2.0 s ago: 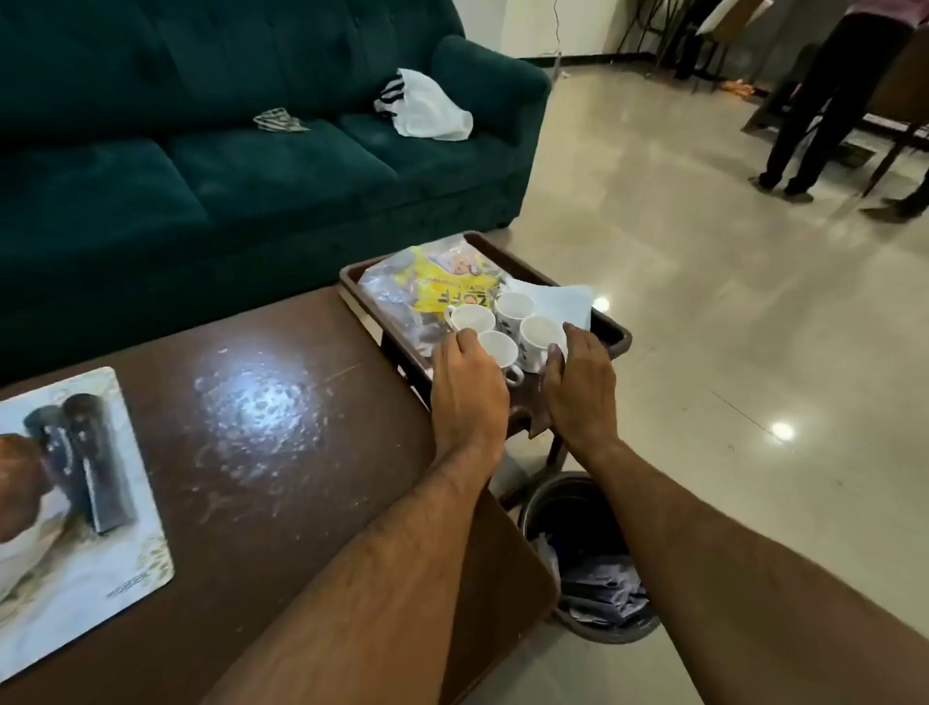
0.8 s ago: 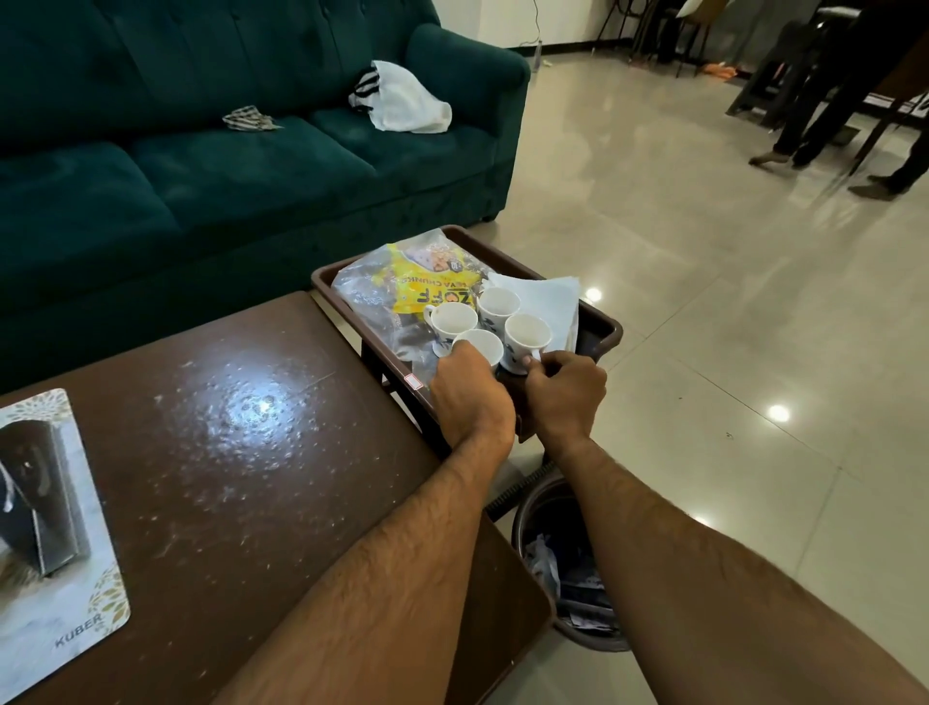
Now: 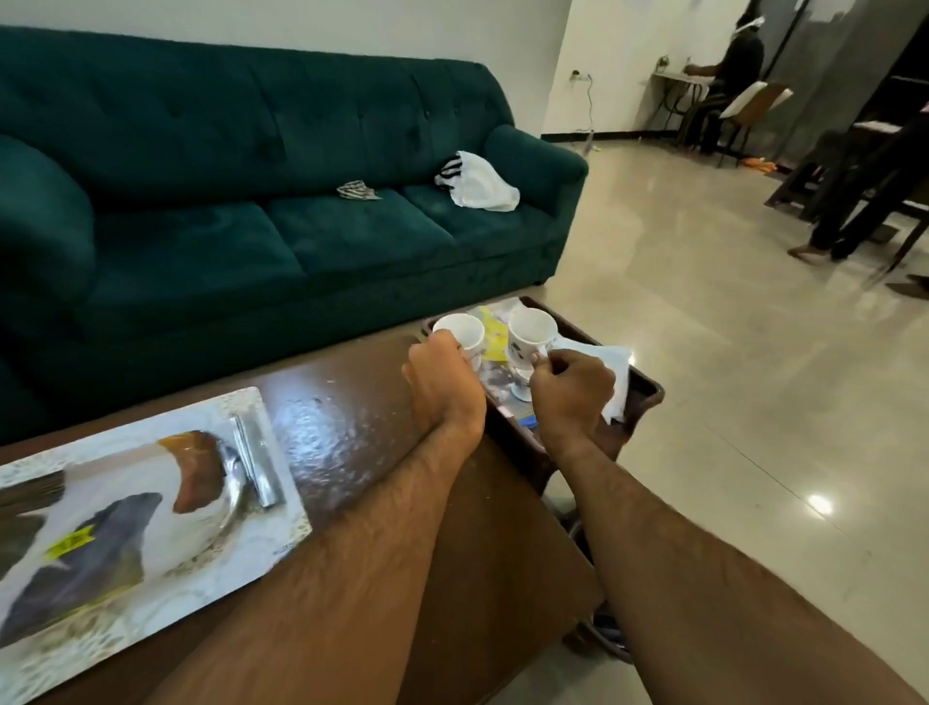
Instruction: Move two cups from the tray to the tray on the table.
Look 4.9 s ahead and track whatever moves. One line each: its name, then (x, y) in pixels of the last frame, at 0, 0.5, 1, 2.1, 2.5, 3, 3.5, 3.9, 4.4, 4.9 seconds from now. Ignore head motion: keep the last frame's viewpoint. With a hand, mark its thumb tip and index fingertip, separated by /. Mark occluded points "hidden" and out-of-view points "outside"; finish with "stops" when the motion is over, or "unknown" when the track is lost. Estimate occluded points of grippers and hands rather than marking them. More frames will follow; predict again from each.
white cup: (459, 336) (36, 366) outside outside outside outside outside outside outside outside
white cup: (531, 336) (197, 343) outside (51, 476) (49, 477) (48, 481) (43, 509) (31, 526) (28, 539) (27, 543)
left hand: (448, 352)/(448, 346) (42, 391)/(53, 380) outside outside outside outside outside outside outside outside
right hand: (540, 353)/(537, 360) (222, 362)/(232, 361) outside/(5, 472) (80, 496)/(84, 503) (73, 500)/(85, 502) (80, 504)/(83, 514) (76, 542)/(82, 549) (62, 563)/(75, 576) (64, 578)/(75, 589) (67, 584)/(80, 592)

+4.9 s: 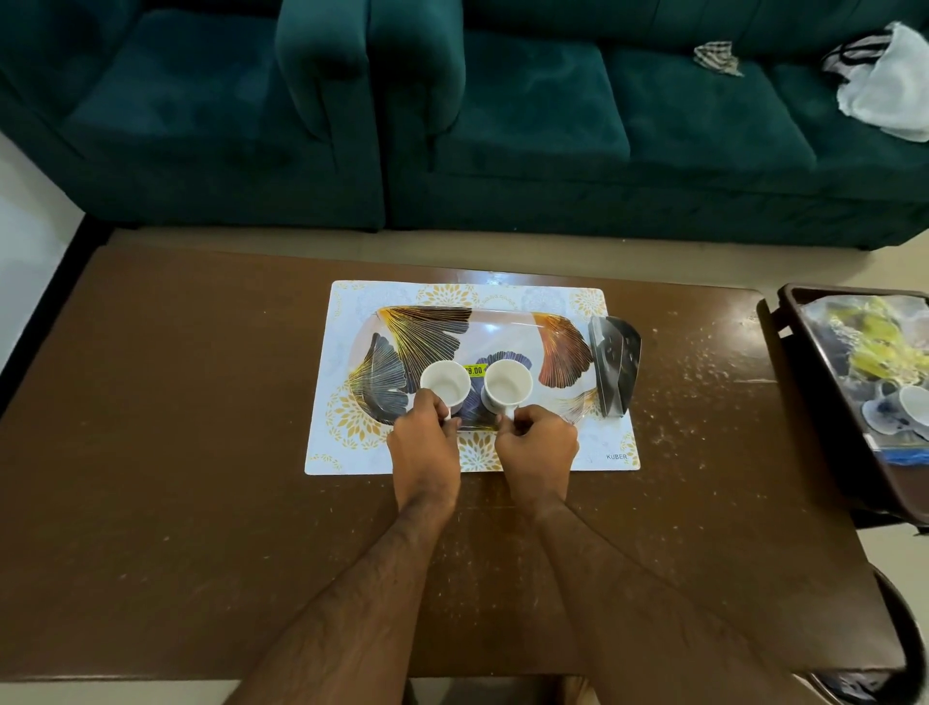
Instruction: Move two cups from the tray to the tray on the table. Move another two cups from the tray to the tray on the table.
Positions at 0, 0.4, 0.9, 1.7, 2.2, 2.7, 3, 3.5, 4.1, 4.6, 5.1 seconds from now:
white cup: (901, 410) (901, 410) (901, 410) (901, 410) (901, 410) (902, 410) (906, 413) (917, 408) (870, 336) (690, 266) (491, 265)
white cup: outside outside outside outside outside outside outside outside outside (756, 269) (552, 258)
left hand: (458, 416)/(445, 412) (462, 403)/(431, 410) (682, 355)/(648, 313) (927, 416)/outside (928, 388)/(920, 389) (919, 389)/(907, 396) (913, 403)/(903, 408) (911, 409)/(904, 405) (851, 337)/(851, 344) (666, 269)/(665, 274) (460, 274)/(466, 282)
right hand: (502, 417)/(505, 424) (510, 410)/(525, 412) (732, 381)/(769, 352) outside outside outside outside outside outside (787, 294)/(775, 288) (589, 284)/(579, 279)

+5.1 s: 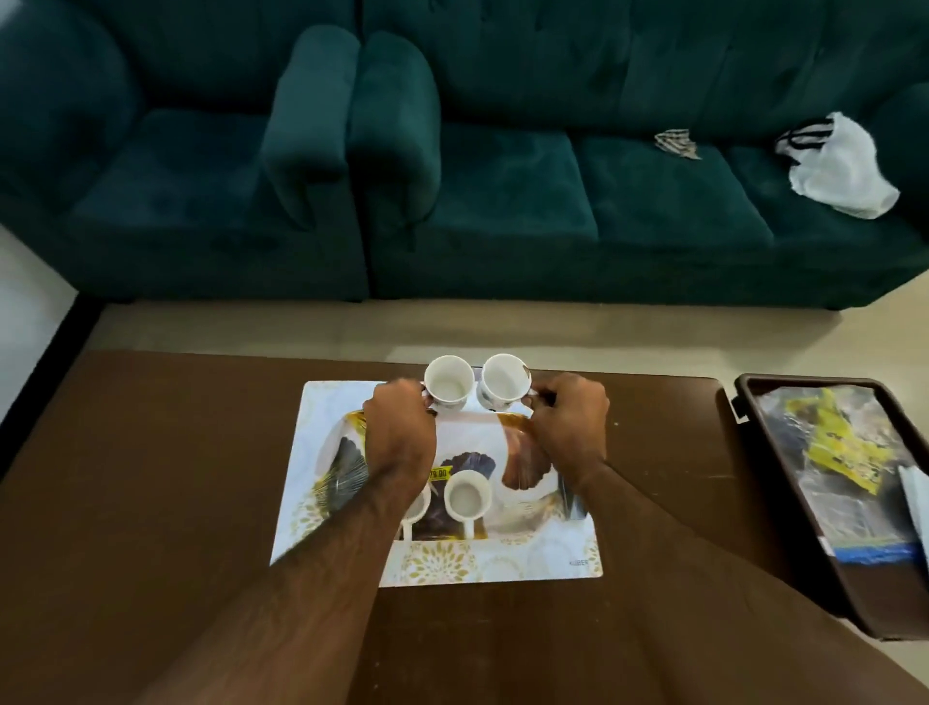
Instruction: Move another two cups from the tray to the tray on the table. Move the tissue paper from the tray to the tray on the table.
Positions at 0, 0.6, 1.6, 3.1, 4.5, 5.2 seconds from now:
white cup: (449, 382) (411, 426) (421, 433) (419, 438) (406, 437) (406, 437)
white cup: (504, 379) (463, 424) (462, 433) (462, 438) hidden (453, 439)
left hand: (416, 398)/(423, 403) (386, 424)/(388, 439) (392, 412)/(400, 393) (403, 431)/(406, 436) (525, 400)/(504, 345) (853, 477)/(837, 413)
right hand: (539, 404)/(530, 399) (492, 427)/(485, 421) (484, 411)/(465, 393) (476, 433)/(464, 421) (549, 396)/(573, 351) (891, 492)/(924, 459)

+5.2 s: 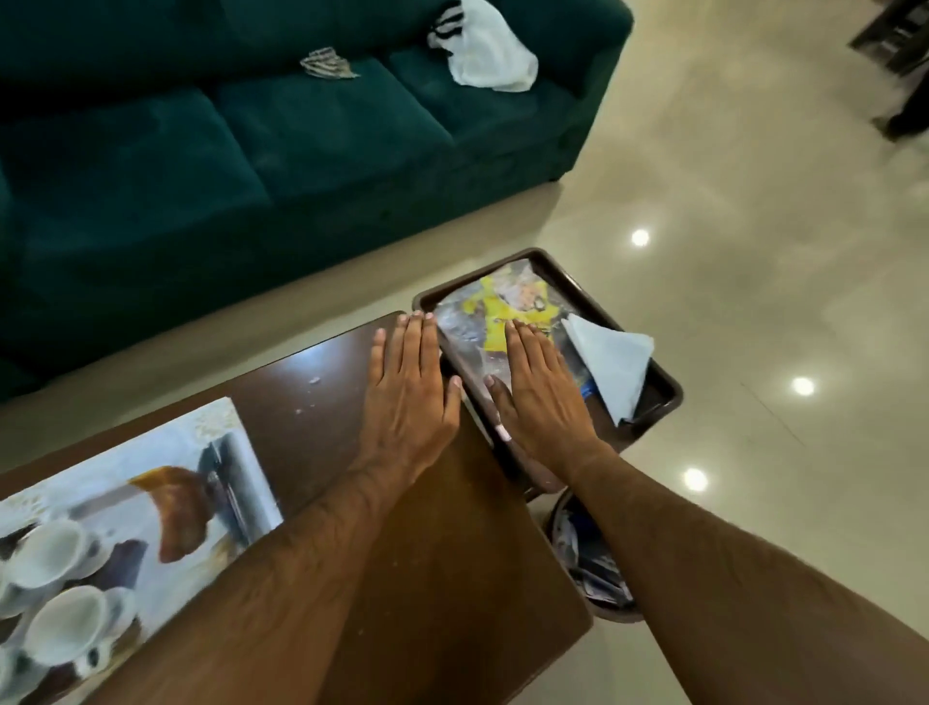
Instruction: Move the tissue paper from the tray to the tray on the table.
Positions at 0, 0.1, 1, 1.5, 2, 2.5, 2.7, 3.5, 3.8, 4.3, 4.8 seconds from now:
folded white tissue paper: (614, 360) (614, 360) (607, 351) (604, 351) (586, 336) (506, 348) (491, 345) (345, 392) (259, 428) (201, 461) (201, 441)
left hand: (454, 376)/(424, 319) (496, 371)/(470, 317) (605, 372)/(584, 349) (596, 364)/(588, 349) (566, 340)/(558, 337) (484, 318)/(505, 341) (456, 320)/(492, 340) (316, 398)/(327, 384) (208, 428)/(215, 415) (153, 507)/(161, 470) (180, 489)/(181, 450)
right hand: (490, 372)/(513, 324) (530, 371)/(553, 326) (624, 373)/(648, 355) (615, 374)/(649, 345) (612, 355)/(631, 325) (536, 368)/(536, 338) (504, 365)/(518, 333) (329, 405)/(343, 369) (236, 448)/(242, 415) (182, 486)/(195, 461) (201, 468)/(205, 455)

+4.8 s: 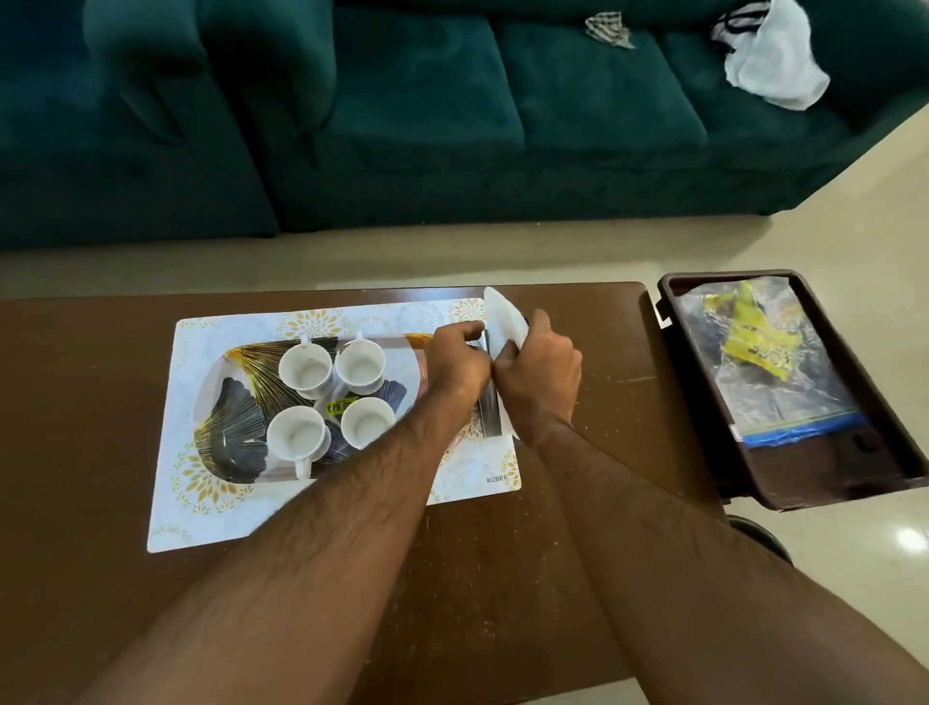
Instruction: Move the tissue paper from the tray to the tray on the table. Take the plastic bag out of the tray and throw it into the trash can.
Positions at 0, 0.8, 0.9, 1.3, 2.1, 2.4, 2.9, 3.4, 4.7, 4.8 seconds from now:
folded white tissue paper: (502, 326) (485, 343) (486, 345) (498, 357) (493, 361) (491, 362) (491, 362) hidden (457, 344) (457, 344)
clear zip plastic bag: (766, 360) (766, 360) (766, 360) (766, 360) (766, 360) (766, 360) (766, 360) (766, 360) (750, 370) (747, 370)
left hand: (480, 358)/(480, 327) (464, 340)/(482, 324) (471, 335)/(471, 321) (486, 336)/(487, 321) (477, 353)/(480, 357) (475, 350)/(485, 358) (476, 355)/(484, 357) (510, 314)/(492, 298) (756, 292)/(744, 283) (747, 291)/(734, 291)
right hand: (518, 347)/(524, 338) (497, 353)/(497, 344) (493, 345)/(494, 342) (493, 356)/(502, 350) (484, 383)/(497, 375) (477, 384)/(494, 374) (478, 387)/(496, 376) (528, 367)/(560, 333) (819, 328)/(825, 314) (820, 323)/(824, 308)

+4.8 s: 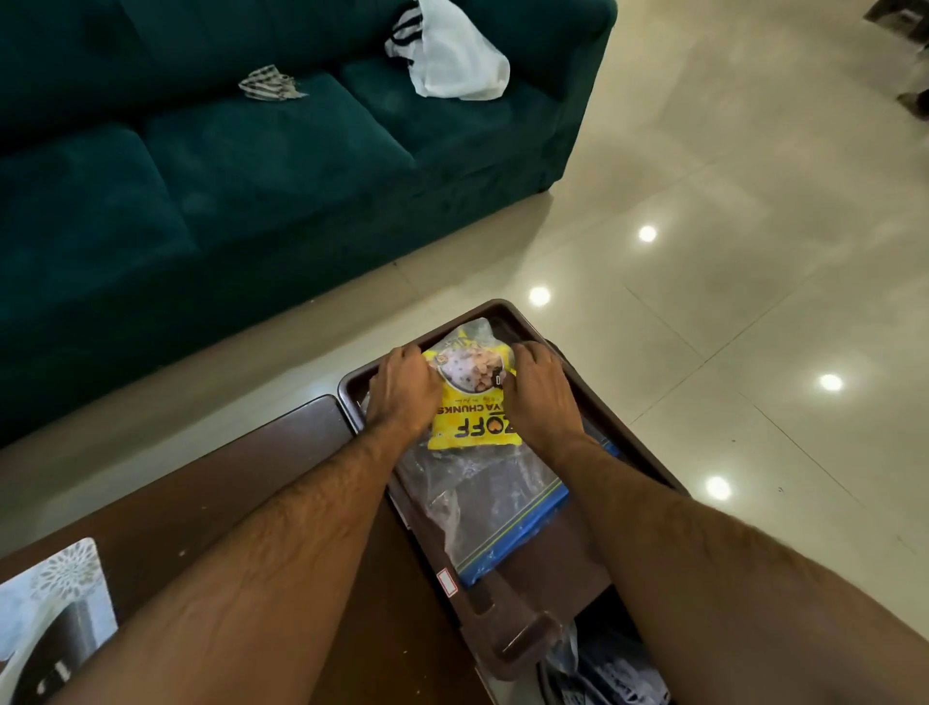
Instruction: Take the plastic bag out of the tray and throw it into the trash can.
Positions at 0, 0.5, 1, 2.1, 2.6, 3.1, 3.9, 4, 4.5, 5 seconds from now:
clear zip plastic bag: (479, 448) (477, 458) (487, 442) (514, 403) (510, 398) (535, 348) (507, 394) (499, 398) (496, 409) (496, 402)
yellow soya chunks packet: (472, 397) (473, 418) (500, 442) (498, 475) (506, 540) stops
yellow soya chunks packet: hidden hidden (495, 377) (523, 435) (508, 477) (500, 491) stops
left hand: (424, 368)/(420, 366) (416, 364)/(418, 355) (467, 344)/(462, 352) (511, 383)/(500, 344) (461, 371)/(496, 321) (457, 354)/(403, 338) (412, 383)/(398, 356) (404, 372)/(381, 360) (398, 398)/(387, 346) (409, 381)/(403, 376)
right hand: (512, 373)/(516, 349) (494, 355)/(496, 334) (522, 334)/(527, 321) (533, 382)/(551, 412) (532, 382)/(555, 371) (564, 370)/(599, 352) (577, 392)/(588, 399) (576, 385)/(587, 386) (582, 395)/(593, 367) (575, 397)/(592, 395)

